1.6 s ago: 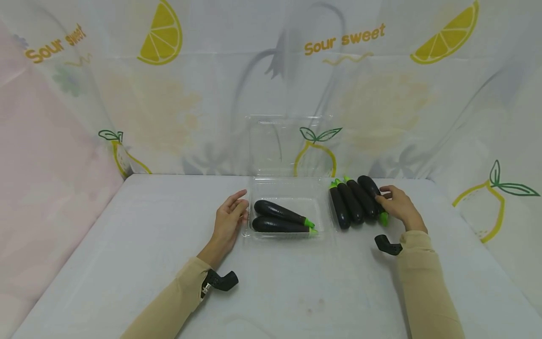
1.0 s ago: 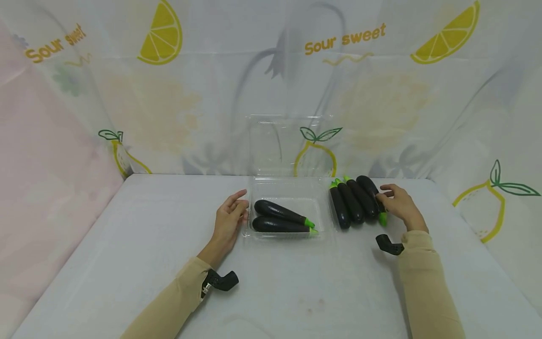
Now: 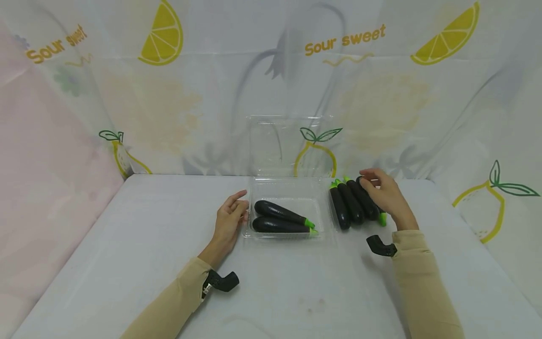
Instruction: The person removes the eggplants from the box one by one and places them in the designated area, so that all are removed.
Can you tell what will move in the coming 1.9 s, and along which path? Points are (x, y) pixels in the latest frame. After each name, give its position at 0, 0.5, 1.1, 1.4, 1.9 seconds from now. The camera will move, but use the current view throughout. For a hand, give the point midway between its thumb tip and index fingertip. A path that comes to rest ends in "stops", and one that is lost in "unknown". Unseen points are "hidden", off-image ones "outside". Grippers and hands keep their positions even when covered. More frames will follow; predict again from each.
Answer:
right hand: (357, 175) (332, 187) (312, 196) (302, 201) (292, 207)

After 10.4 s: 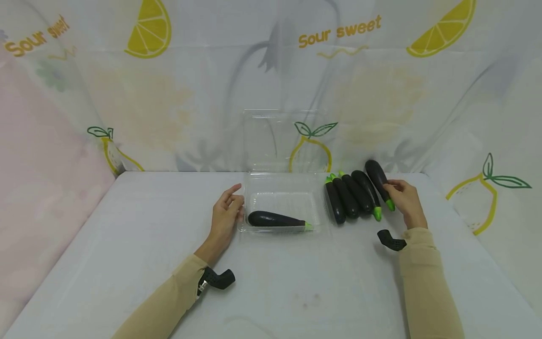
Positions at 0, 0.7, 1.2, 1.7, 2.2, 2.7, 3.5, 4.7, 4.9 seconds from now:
right hand: (383, 181) (382, 185) (382, 188) (381, 187) (381, 187) (383, 187) (381, 176) (343, 176) (336, 177)

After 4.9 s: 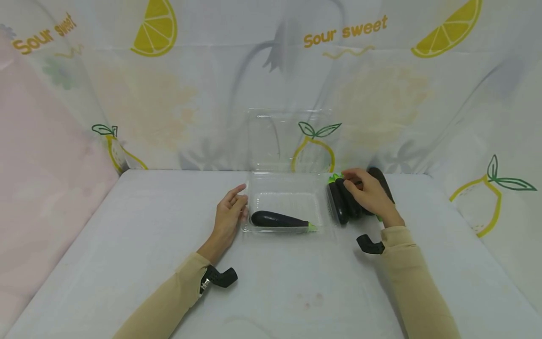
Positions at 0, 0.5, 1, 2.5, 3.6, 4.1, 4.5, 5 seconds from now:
dark purple eggplant with green stem: (280, 220) (280, 220) (280, 220) (281, 221) (290, 200) (302, 187) (321, 178) (338, 172)
right hand: (340, 177) (325, 182) (304, 193) (279, 220) (288, 201) (300, 187) (319, 178) (337, 171)

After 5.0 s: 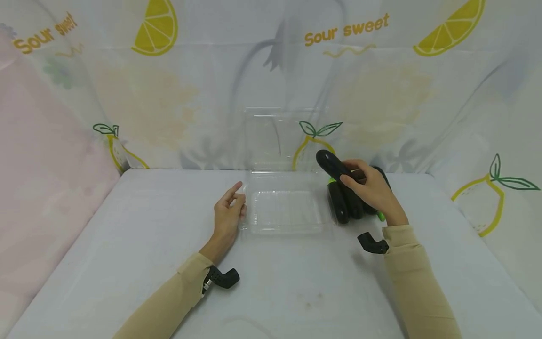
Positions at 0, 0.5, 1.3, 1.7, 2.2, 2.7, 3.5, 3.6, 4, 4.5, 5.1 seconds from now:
dark purple eggplant with green stem: (339, 171) (349, 169) (373, 168) (382, 168) (394, 173) (397, 176) (401, 184) (401, 183) (402, 186) (399, 189) (398, 189)
right hand: (338, 170) (348, 168) (372, 166) (383, 166) (394, 168) (398, 170) (403, 176) (403, 177) (404, 179) (401, 183) (399, 184)

